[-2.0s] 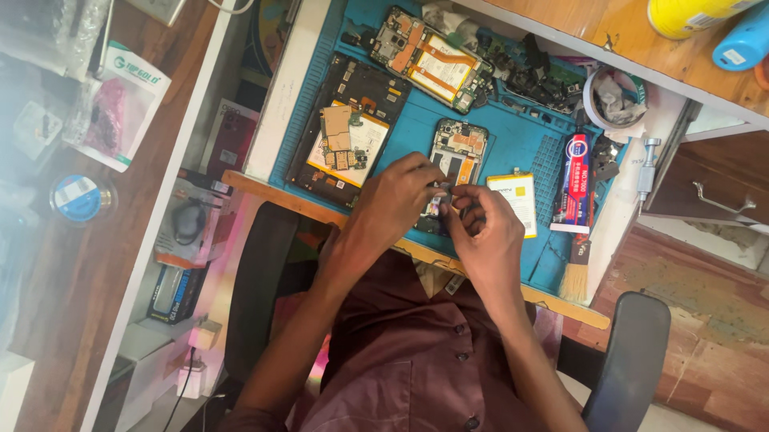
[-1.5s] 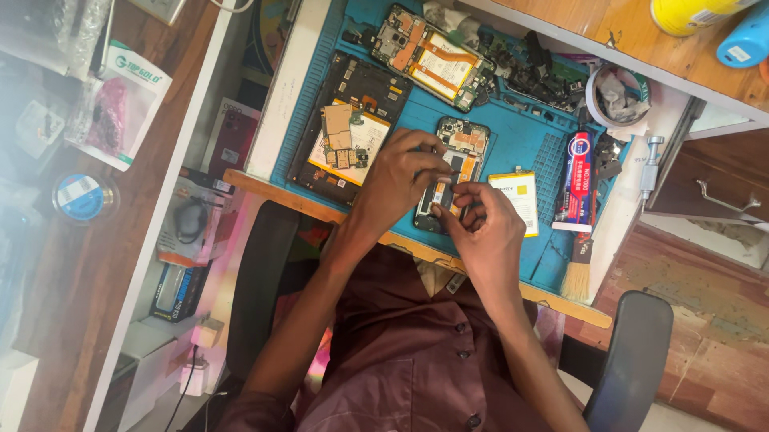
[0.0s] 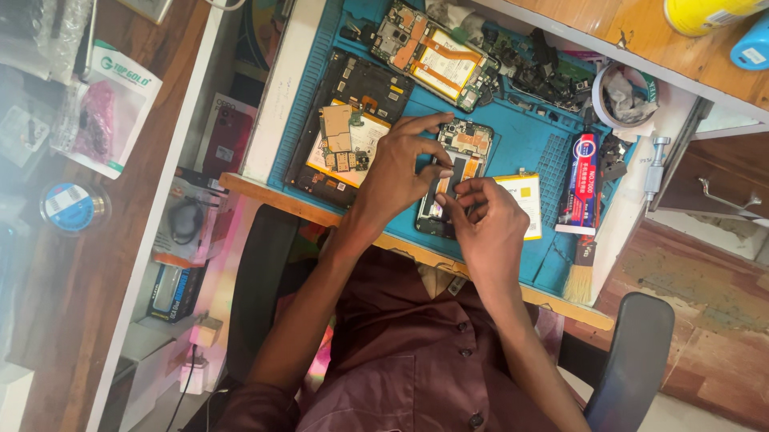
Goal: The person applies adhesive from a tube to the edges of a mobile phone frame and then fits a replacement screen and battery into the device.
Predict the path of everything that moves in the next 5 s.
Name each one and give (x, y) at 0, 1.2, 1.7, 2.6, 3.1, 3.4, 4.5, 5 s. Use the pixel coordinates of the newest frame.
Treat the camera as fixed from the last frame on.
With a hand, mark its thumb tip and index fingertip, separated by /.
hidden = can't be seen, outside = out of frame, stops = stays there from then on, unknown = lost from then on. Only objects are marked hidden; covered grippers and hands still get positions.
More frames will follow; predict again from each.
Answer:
left hand: (448, 174)/(448, 166) (452, 155)/(455, 119) (452, 162)/(455, 118) (453, 159)/(456, 119) (455, 165)/(455, 120) (457, 166)/(456, 121) (452, 163)/(450, 123) (455, 173)/(446, 156)
right hand: (440, 197)/(459, 190) (454, 179)/(466, 166) (464, 153)/(460, 138) (472, 170)/(457, 147) (475, 172)/(459, 149) (481, 172)/(457, 150) (480, 161)/(458, 144) (485, 165)/(460, 146)

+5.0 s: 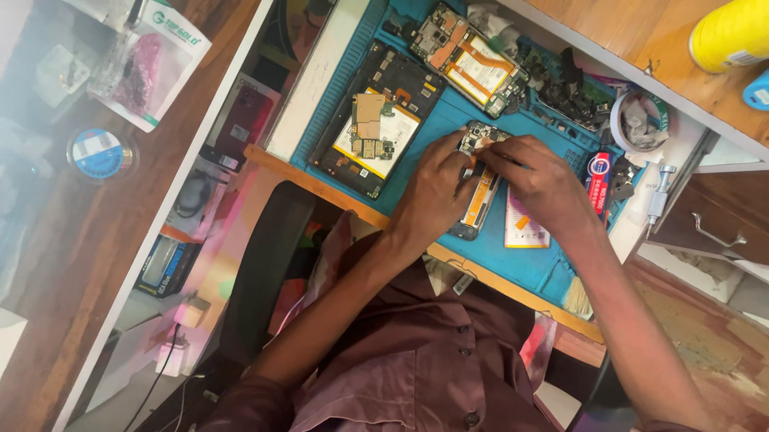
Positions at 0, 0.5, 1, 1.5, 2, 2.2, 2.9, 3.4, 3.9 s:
left hand: (474, 180)/(467, 163) (472, 180)/(466, 165) (471, 182)/(467, 165) (472, 182)/(468, 162) (473, 182)/(468, 159) (472, 182)/(469, 158) (474, 178)/(469, 153) (471, 177)/(471, 131) (470, 164)/(482, 108)
right hand: (505, 175)/(484, 154) (504, 183)/(485, 158) (504, 181)/(485, 157) (498, 182)/(485, 150) (507, 183)/(487, 152) (507, 182)/(488, 153) (502, 176)/(485, 153) (499, 184)/(480, 158) (485, 181)/(492, 149)

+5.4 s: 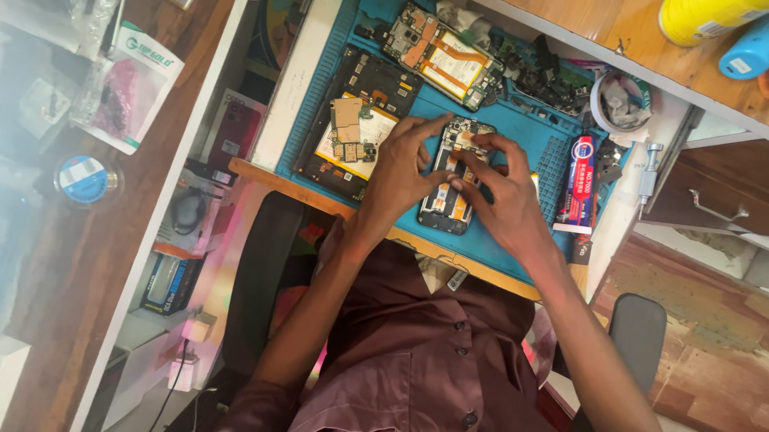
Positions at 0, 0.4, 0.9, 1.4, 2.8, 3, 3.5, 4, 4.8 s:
left hand: (451, 178)/(451, 111) (450, 171)/(456, 105) (452, 162)/(455, 108) (454, 160)/(454, 105) (453, 153)/(454, 105) (453, 153)/(454, 105) (448, 150)/(452, 100) (453, 152)/(452, 102) (448, 158)/(452, 109)
right hand: (452, 186)/(457, 153) (453, 187)/(456, 154) (469, 169)/(466, 145) (464, 159)/(459, 144) (489, 168)/(465, 144) (489, 161)/(467, 138) (492, 172)/(488, 160) (490, 158)/(462, 141) (483, 167)/(462, 148)

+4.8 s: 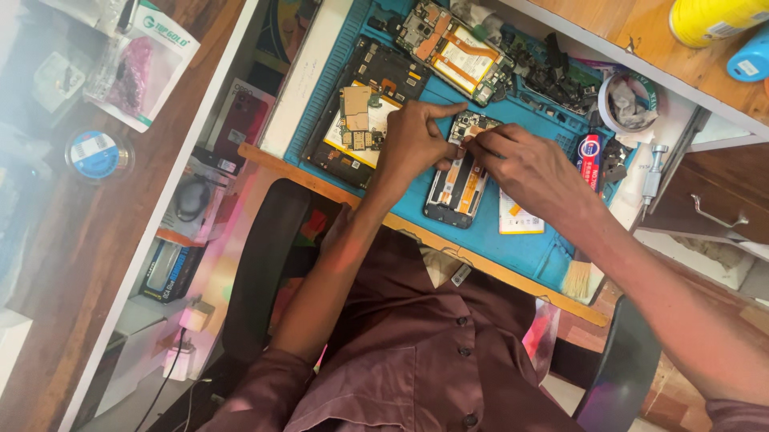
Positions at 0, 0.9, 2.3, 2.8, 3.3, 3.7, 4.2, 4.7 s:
white phone battery with yellow edges: (521, 203) (521, 203) (521, 203) (524, 208) (485, 188) (464, 183) stops
left hand: (458, 155)/(464, 106) (464, 160)/(462, 102) (467, 150)/(467, 100) (466, 157)/(466, 103) (451, 153)/(456, 105) (449, 186)/(448, 141) (444, 193)/(455, 157) (432, 192)/(460, 161)
right hand: (493, 164)/(472, 144) (492, 163)/(475, 143) (505, 153)/(487, 134) (505, 205)/(558, 178) (500, 180)/(504, 164) (471, 173)/(489, 172) (469, 171)/(496, 174) (476, 166)/(490, 144)

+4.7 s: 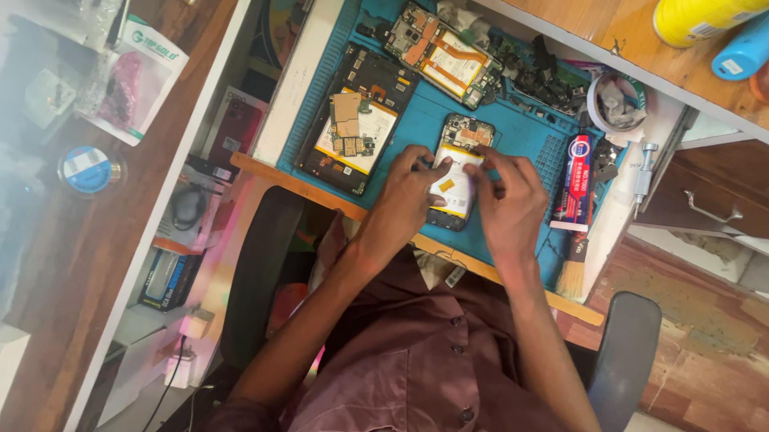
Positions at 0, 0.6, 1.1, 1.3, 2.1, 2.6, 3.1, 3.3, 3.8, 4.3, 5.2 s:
black smartphone with open back and printed screen film: (458, 172) (458, 172) (458, 172) (458, 172) (458, 172) (458, 172) (458, 172) (458, 172) (458, 172) (460, 171) (456, 189)
left hand: (427, 194)/(455, 163) (437, 202)/(454, 161) (430, 197)/(453, 157) (436, 198)/(454, 156) (451, 202)/(464, 163) (448, 196)/(464, 158) (454, 176)/(462, 141) (445, 179)/(459, 141) (433, 198)/(453, 143) (410, 163)/(421, 134) (441, 202)/(475, 179)
right hand: (470, 168)/(483, 145) (489, 183)/(478, 151) (475, 193)/(480, 162) (471, 188)/(475, 161) (496, 188)/(478, 152) (488, 188)/(483, 158) (510, 165)/(489, 145) (508, 179)/(482, 149) (488, 187)/(480, 152) (423, 200)/(481, 156) (493, 239)/(497, 202)

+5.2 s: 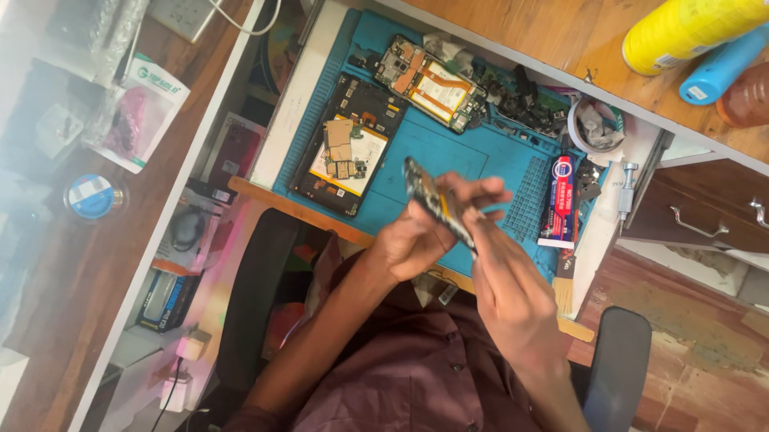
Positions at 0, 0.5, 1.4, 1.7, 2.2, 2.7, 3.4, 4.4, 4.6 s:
black smartphone with open back and printed screen film: (440, 206) (436, 244) (456, 250) (457, 253) (457, 253) (454, 248) stops
white phone battery with yellow edges: (447, 210) (443, 245) hidden hidden hidden hidden hidden hidden hidden
left hand: (429, 218)/(462, 196) (427, 270)/(448, 253) (468, 207)/(478, 220) (473, 213)/(477, 221) (476, 221)/(475, 223) (478, 223)/(475, 222) stops
right hand: (481, 252)/(482, 217) (478, 286)/(485, 261) (500, 270)/(490, 262) (498, 273)/(489, 266) stops

